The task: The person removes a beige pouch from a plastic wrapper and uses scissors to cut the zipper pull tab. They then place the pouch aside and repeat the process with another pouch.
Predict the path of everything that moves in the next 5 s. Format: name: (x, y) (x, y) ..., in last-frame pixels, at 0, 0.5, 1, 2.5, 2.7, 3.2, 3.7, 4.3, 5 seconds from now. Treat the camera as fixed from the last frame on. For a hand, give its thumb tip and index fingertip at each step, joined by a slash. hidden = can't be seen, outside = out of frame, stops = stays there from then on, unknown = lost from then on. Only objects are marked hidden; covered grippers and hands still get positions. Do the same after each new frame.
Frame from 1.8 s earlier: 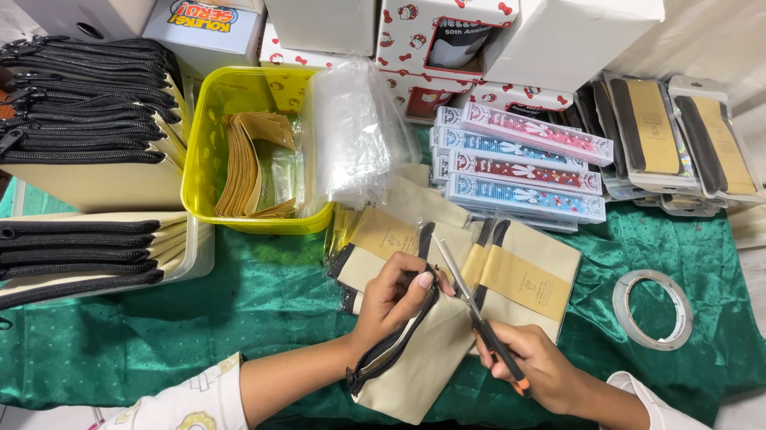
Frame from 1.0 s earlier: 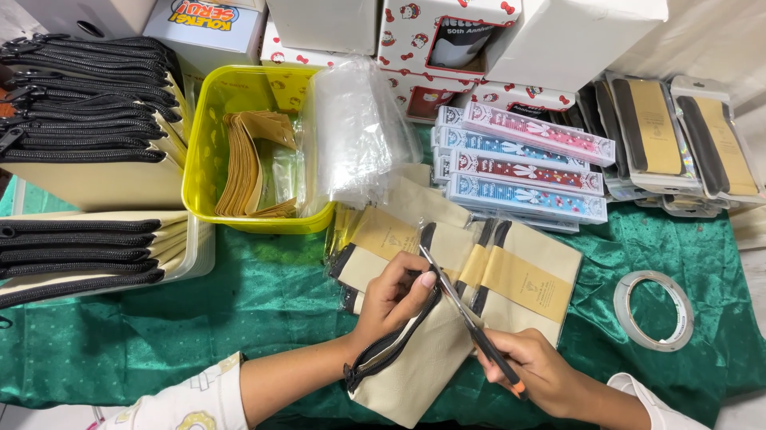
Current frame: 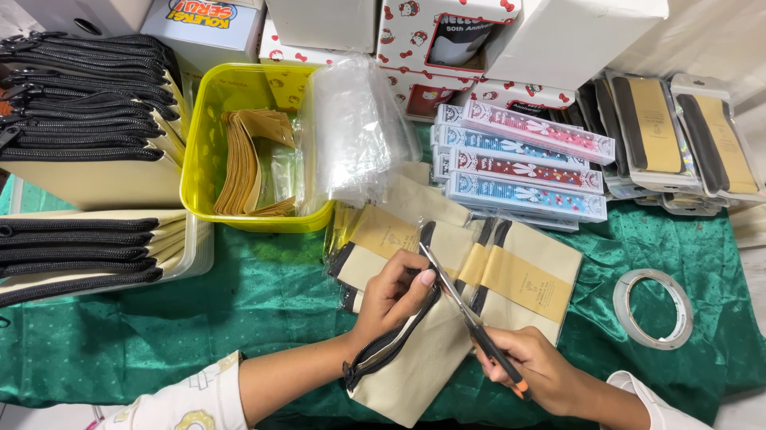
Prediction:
beige pouch with black zipper: (410, 356) (412, 358) (411, 358) (411, 355) (411, 355) (410, 356) (414, 359) (429, 371) (444, 381)
black and orange scissors: (474, 324) (472, 321) (471, 320) (473, 324) (472, 323) (470, 322) (489, 314) (552, 288) (530, 278)
left hand: (430, 277)/(431, 282) (429, 277)/(427, 282) (428, 276)/(428, 280) (429, 276)/(430, 281) (430, 277)/(432, 280) (429, 276)/(427, 281) (427, 278)/(426, 283) (464, 308)/(465, 310) (485, 327)/(489, 316)
right hand: (483, 365)/(493, 375) (483, 361)/(497, 373) (482, 359)/(495, 372) (479, 364)/(494, 374) (489, 365)/(494, 376) (478, 363)/(494, 375) (505, 359)/(493, 366) (501, 334)/(499, 309) (496, 320)/(495, 324)

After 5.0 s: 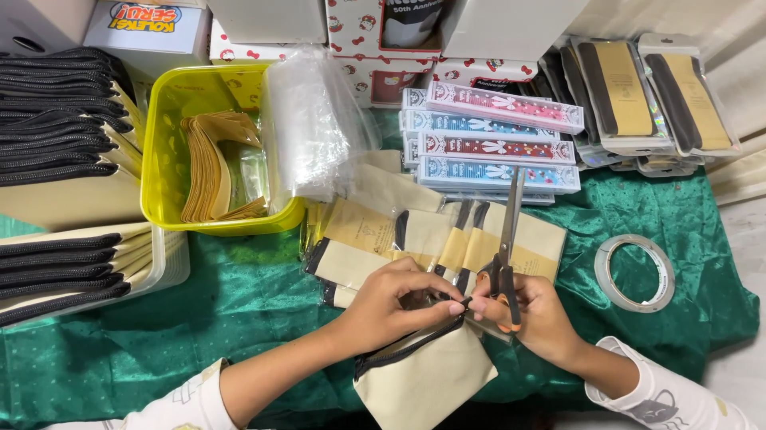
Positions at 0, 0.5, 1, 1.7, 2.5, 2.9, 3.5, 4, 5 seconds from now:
beige pouch with black zipper: (424, 368) (430, 350) (410, 345) (407, 340) (406, 341) (407, 340) (409, 342) (414, 336) (411, 342)
black and orange scissors: (504, 258) (529, 245) (471, 312) (440, 310) (434, 306) (432, 303) (433, 304) (440, 299) (454, 309)
left hand: (457, 311)/(461, 300) (438, 288)/(436, 281) (414, 281)/(410, 279) (399, 271)/(402, 268) (393, 271)/(395, 269) (391, 267)/(392, 267) (394, 272)/(395, 270) (400, 268)/(398, 267) (406, 273)/(405, 270)
right hand: (473, 303)/(473, 306) (500, 295)/(492, 307) (477, 360)/(472, 350) (443, 355)/(467, 345) (432, 352)/(457, 338) (430, 349)/(452, 334) (431, 347)/(457, 337) (448, 341)/(475, 337) (462, 358)/(472, 346)

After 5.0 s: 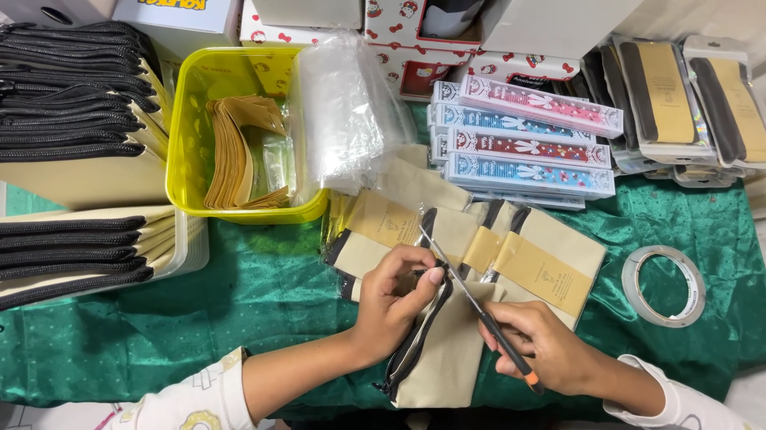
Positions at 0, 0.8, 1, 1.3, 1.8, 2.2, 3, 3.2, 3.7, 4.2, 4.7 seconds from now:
black and orange scissors: (480, 312) (470, 310) (469, 309) (469, 308) (468, 306) (467, 304) (472, 315) (470, 311) (473, 307) (466, 302) (483, 304)
right hand: (490, 364)/(496, 351) (470, 359)/(483, 351) (469, 353)/(486, 355) (473, 353)/(488, 357) (476, 355)/(487, 355) (470, 354)/(484, 356) (487, 368)/(480, 356) (478, 361)/(484, 354) (488, 352)/(484, 354) (473, 349)/(486, 353) (499, 349)/(497, 356)

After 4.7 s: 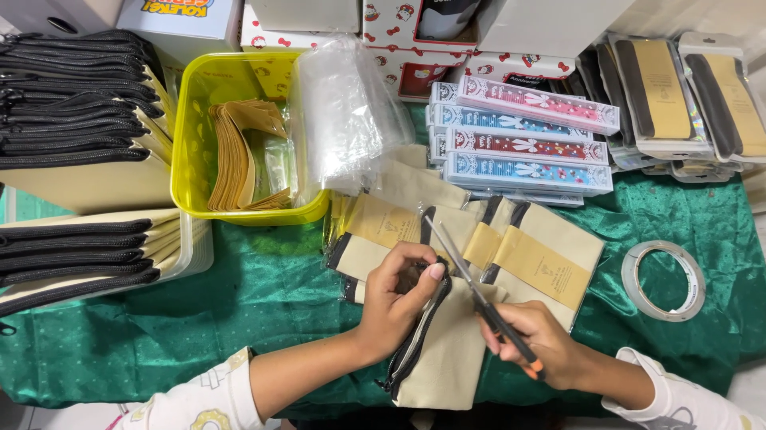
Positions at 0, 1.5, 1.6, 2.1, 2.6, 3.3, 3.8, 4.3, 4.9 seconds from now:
beige pouch with black zipper: (442, 344) (470, 343) (474, 352) (461, 395) (458, 400) (457, 368) (460, 351) stops
black and orange scissors: (482, 301) (478, 231) (476, 231) stops
left hand: (439, 270)/(438, 267) (456, 278)/(465, 272) (462, 286)/(467, 275) (445, 314)/(451, 307) (424, 308)/(411, 309) (413, 290)/(407, 291) (398, 279)/(399, 278) (413, 287)/(409, 287) (405, 286)/(402, 283)
right hand: (499, 344)/(498, 352) (516, 254)/(519, 248) (526, 252)/(525, 253) (470, 365)/(477, 314) (447, 321)/(426, 285) (428, 296)/(435, 275) (428, 278)/(424, 260) (428, 280)/(438, 259) (429, 281)/(422, 247)

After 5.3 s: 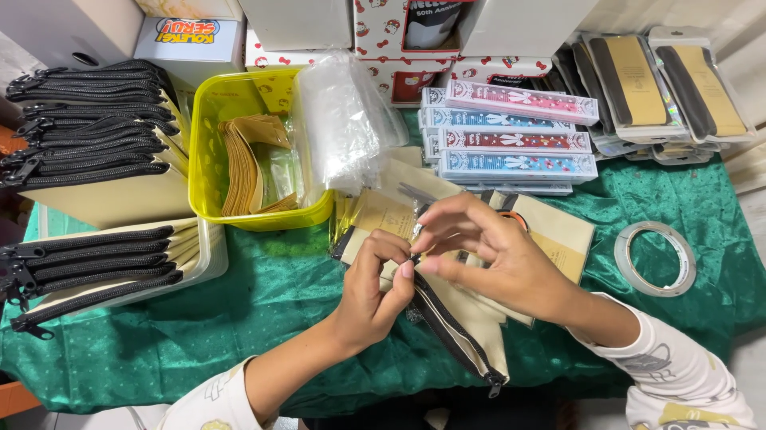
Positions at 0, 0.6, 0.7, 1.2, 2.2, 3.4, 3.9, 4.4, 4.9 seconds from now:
beige pouch with black zipper: (461, 322) (459, 312) (461, 314) (465, 310) (436, 340) (447, 345) (448, 341) (461, 325) (444, 285)
black and orange scissors: (464, 211) (464, 211) (464, 218) (482, 223) (431, 291) (440, 295) (442, 293) (457, 239) (462, 225)
left hand: (405, 265)/(402, 267) (403, 256)/(404, 258) (404, 254)/(405, 256) (411, 248)/(410, 245) (395, 263)/(401, 264) (404, 269)/(403, 273) (402, 264)/(402, 266) (431, 259)/(418, 239) (395, 216)/(377, 211)
right hand: (429, 262)/(423, 226) (475, 228)/(479, 205) (500, 239)/(507, 219) (526, 251)/(523, 227) (441, 341)/(451, 301) (466, 344)/(445, 324) (463, 338)/(463, 323) (484, 250)/(489, 233) (514, 307)/(489, 249)

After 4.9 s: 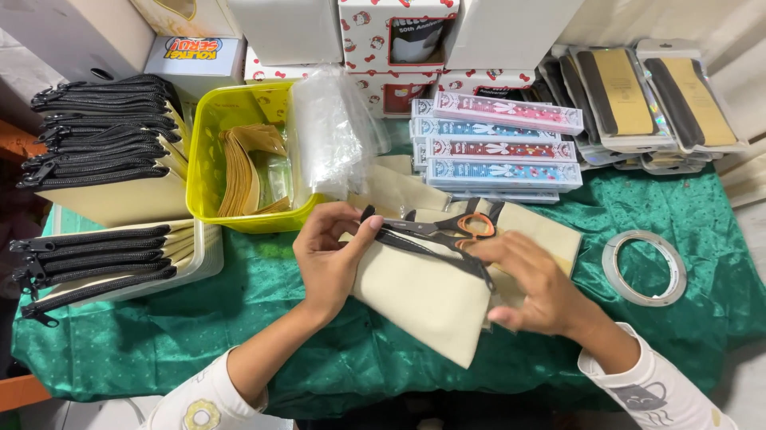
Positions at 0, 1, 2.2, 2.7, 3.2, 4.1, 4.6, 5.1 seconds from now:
beige pouch with black zipper: (421, 287) (486, 260) (488, 271) (488, 272) (491, 281) (483, 326) (491, 321) (512, 262)
left hand: (375, 219)/(359, 214) (425, 261)/(430, 257) (433, 277)/(436, 266) (439, 281)/(440, 260) (437, 283)/(440, 282) (448, 291)/(455, 256) (440, 285)/(441, 280) (434, 273)/(443, 268)
right hand: (484, 307)/(466, 252) (519, 217)/(547, 198) (512, 222)/(508, 202) (510, 224)/(506, 202) (511, 222)/(506, 204) (475, 280)/(464, 266) (480, 267)/(480, 257) (545, 198)/(556, 202)

